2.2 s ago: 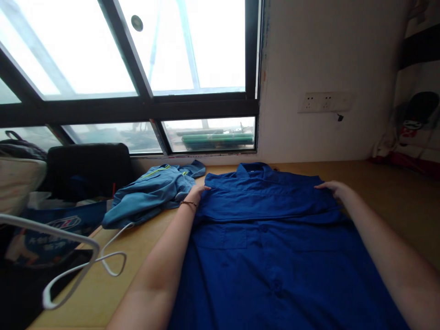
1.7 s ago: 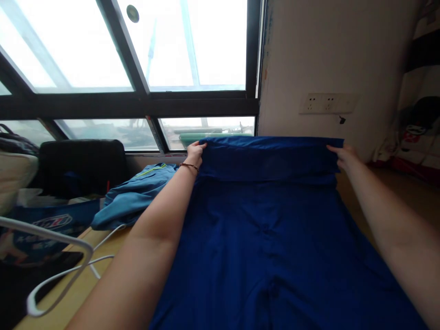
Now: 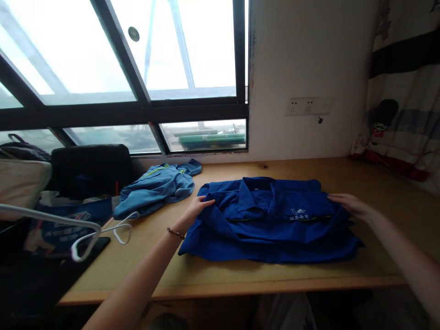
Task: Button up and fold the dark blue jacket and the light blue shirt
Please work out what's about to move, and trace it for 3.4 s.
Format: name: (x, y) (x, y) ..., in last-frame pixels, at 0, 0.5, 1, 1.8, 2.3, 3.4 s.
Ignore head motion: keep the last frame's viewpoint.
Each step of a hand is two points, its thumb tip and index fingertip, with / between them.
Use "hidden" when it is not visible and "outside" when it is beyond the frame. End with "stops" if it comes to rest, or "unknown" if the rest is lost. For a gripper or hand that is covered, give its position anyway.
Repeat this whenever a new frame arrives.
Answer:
dark blue jacket: (269, 222) (268, 221) (264, 220) (264, 217) (265, 220) (293, 223)
left hand: (215, 201)/(213, 202) (196, 233)/(200, 230) (193, 237)/(195, 239) (259, 228)/(263, 212) (234, 226)/(234, 211) (227, 222)/(232, 212)
right hand: (333, 199)/(328, 197) (358, 236)/(353, 235) (350, 244)/(351, 247) (271, 227)/(259, 220) (296, 231)/(290, 216) (333, 282)/(326, 258)

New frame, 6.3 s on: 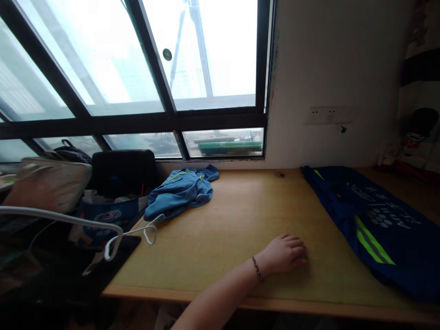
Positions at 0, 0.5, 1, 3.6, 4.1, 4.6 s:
light blue shirt: (180, 191) (183, 190) (242, 213) (282, 237) (306, 262) (254, 271)
left hand: (306, 264)/(306, 253) (183, 205)/(183, 200) (248, 257)/(245, 261) (218, 279)/(223, 287) (230, 286)/(235, 289) (237, 288)/(243, 274)

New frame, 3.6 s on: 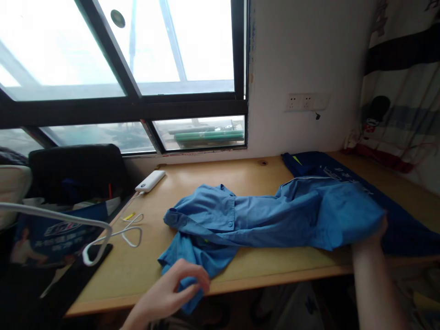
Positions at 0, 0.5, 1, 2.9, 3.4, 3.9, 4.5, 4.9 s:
light blue shirt: (265, 222) (286, 241) (239, 260) (245, 250) (251, 245) (247, 238) (246, 240) (246, 242)
left hand: (201, 275)/(208, 281) (215, 278)/(221, 279) (222, 279)/(228, 263) (180, 213)/(182, 211) (191, 208)/(193, 209) (234, 198)/(230, 190) (232, 196)/(228, 189) (232, 198)/(232, 191)

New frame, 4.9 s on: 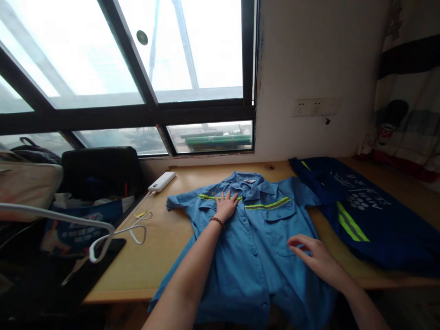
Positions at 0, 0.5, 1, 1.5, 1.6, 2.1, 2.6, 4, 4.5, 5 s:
light blue shirt: (251, 246) (249, 241) (248, 238) stops
left hand: (238, 201)/(238, 194) (244, 205)/(244, 197) (240, 201)/(242, 195) (243, 198)/(242, 196) (243, 198)/(242, 197) (244, 192)/(242, 193) stops
right hand: (290, 250)/(285, 247) (249, 198)/(250, 190) (245, 203)/(246, 198) (246, 202)/(249, 199) (248, 201)/(250, 199) (254, 189)/(249, 191) (252, 190)/(246, 193) (243, 197)/(243, 195) (245, 196)/(243, 191) (245, 208)/(245, 206)

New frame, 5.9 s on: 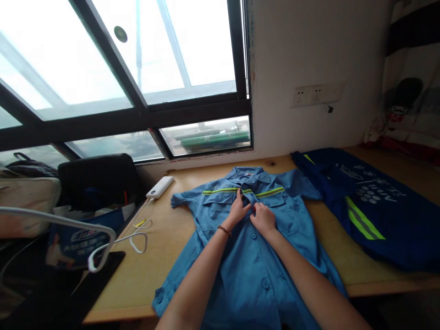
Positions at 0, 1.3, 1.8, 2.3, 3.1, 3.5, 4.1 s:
left hand: (250, 206)/(245, 192) (241, 204)/(241, 212) (248, 216)/(249, 213) (245, 207)/(244, 209) (245, 208)/(245, 209) (247, 209)/(242, 209) (244, 209)/(240, 206)
right hand: (254, 214)/(255, 211) (246, 220)/(243, 218) (262, 201)/(259, 204) (256, 212)/(250, 210) (248, 209)/(248, 210) (247, 212)/(248, 214) (245, 212)/(249, 213)

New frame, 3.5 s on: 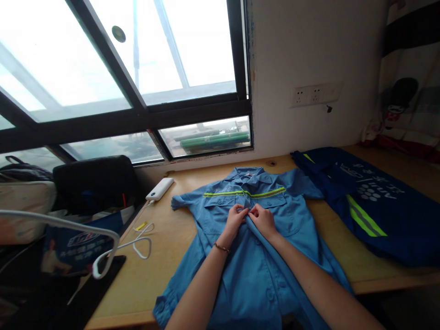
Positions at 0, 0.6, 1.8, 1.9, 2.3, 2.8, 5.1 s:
light blue shirt: (256, 243) (255, 243) (256, 243) (256, 243) (254, 241) (254, 230) (257, 235)
left hand: (250, 209)/(245, 209) (248, 210)/(243, 206) (250, 212)/(244, 204) (250, 212)/(244, 203) (249, 205)/(246, 199) (244, 193)/(242, 188) (252, 218)/(256, 216)
right hand: (250, 213)/(251, 215) (249, 212)/(252, 213) (252, 209)/(249, 207) (252, 211)/(249, 206) (255, 223)/(253, 218) (255, 200)/(254, 198) (262, 201)/(257, 203)

